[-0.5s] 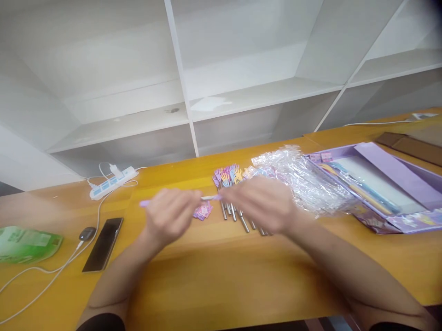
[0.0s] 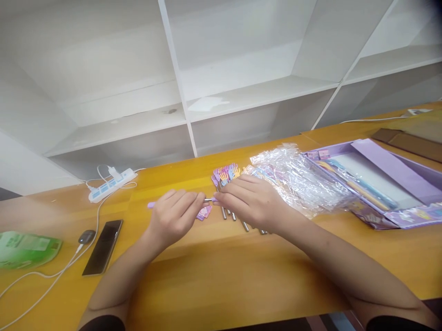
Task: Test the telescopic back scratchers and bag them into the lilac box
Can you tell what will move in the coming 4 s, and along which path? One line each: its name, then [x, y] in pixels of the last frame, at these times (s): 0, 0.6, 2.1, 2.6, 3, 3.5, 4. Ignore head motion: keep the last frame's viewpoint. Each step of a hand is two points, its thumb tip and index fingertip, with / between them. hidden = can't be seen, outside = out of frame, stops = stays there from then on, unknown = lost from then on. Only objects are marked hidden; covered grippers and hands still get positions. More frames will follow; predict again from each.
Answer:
purple telescopic back scratcher: [204, 200] [205, 197] [230, 134] [224, 134] [226, 135] [214, 155] [205, 176]
left hand: [200, 200]/[204, 201] [196, 199]/[205, 196] [94, 167]/[87, 163] [83, 167]/[81, 166] [83, 169]/[83, 167] [135, 178]/[141, 177] [160, 187]/[168, 186]

